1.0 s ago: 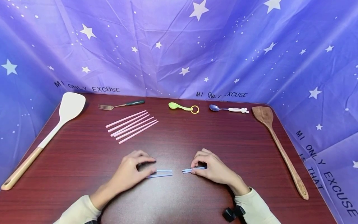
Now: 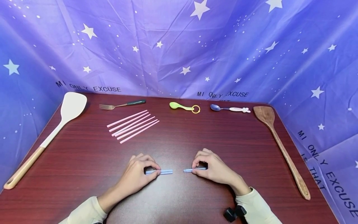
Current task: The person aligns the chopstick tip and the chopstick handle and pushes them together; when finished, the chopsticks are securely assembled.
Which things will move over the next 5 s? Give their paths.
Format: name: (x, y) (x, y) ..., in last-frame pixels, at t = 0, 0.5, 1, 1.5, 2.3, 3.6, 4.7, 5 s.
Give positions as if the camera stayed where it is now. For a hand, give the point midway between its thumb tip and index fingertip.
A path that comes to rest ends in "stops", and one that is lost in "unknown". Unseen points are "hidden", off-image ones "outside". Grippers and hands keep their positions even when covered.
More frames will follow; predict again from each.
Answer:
blue chopstick handle: (160, 170) (159, 166) (158, 151) (162, 147) (164, 150) (164, 151) (163, 152) (160, 151)
blue chopstick tip: (195, 169) (196, 166) (195, 157) (189, 151) (189, 151) (188, 150) stops
left hand: (162, 173) (161, 167) (160, 152) (164, 149) (166, 151) (167, 153) (163, 155) (154, 154)
right hand: (195, 172) (195, 168) (195, 159) (190, 153) (189, 153) stops

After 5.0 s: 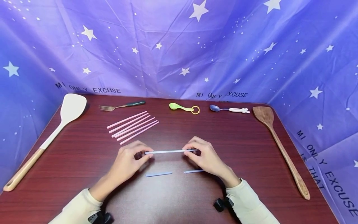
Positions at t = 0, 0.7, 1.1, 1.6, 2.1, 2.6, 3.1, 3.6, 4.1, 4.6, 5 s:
blue chopstick handle: (160, 152) (140, 142) (136, 139) stops
blue chopstick tip: (186, 151) (160, 134) (154, 129) stops
blue chopstick handle: (159, 175) (159, 175) (159, 175) (159, 175) (159, 175) (159, 175) (159, 175) (159, 175) (157, 172) (155, 153) (159, 147)
blue chopstick tip: (196, 171) (196, 171) (196, 171) (196, 172) (196, 170) (196, 169) (196, 169) (196, 169) (197, 168) (198, 157) (193, 150)
left hand: (154, 154) (131, 146) (128, 144) (128, 144) (129, 143) (129, 143) (149, 154) (162, 178) (159, 174) (156, 155) (161, 149)
right hand: (186, 153) (199, 157) (197, 166) (195, 171) (195, 172) (195, 171) (195, 171) (195, 171) (196, 170) (197, 159) (193, 153)

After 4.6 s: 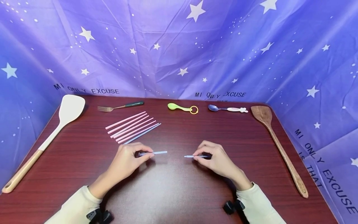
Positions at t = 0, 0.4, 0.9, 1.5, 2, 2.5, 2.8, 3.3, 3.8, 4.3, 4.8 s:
blue chopstick handle: (153, 153) (157, 147) (160, 151) (161, 152) (162, 153) (162, 154) (162, 154) (163, 154) (162, 154) (157, 152) (149, 151)
blue chopstick tip: (196, 156) (192, 150) (188, 151) (187, 152) (187, 152) (187, 153) (187, 153) (187, 153) (187, 152) (183, 149) (174, 146)
left hand: (155, 155) (159, 149) (162, 152) (163, 154) (164, 155) (165, 156) (165, 156) (166, 157) (166, 156) (158, 154) (143, 156)
right hand: (196, 159) (192, 152) (189, 153) (187, 154) (185, 155) (184, 156) (184, 156) (183, 156) (184, 155) (191, 151) (185, 146)

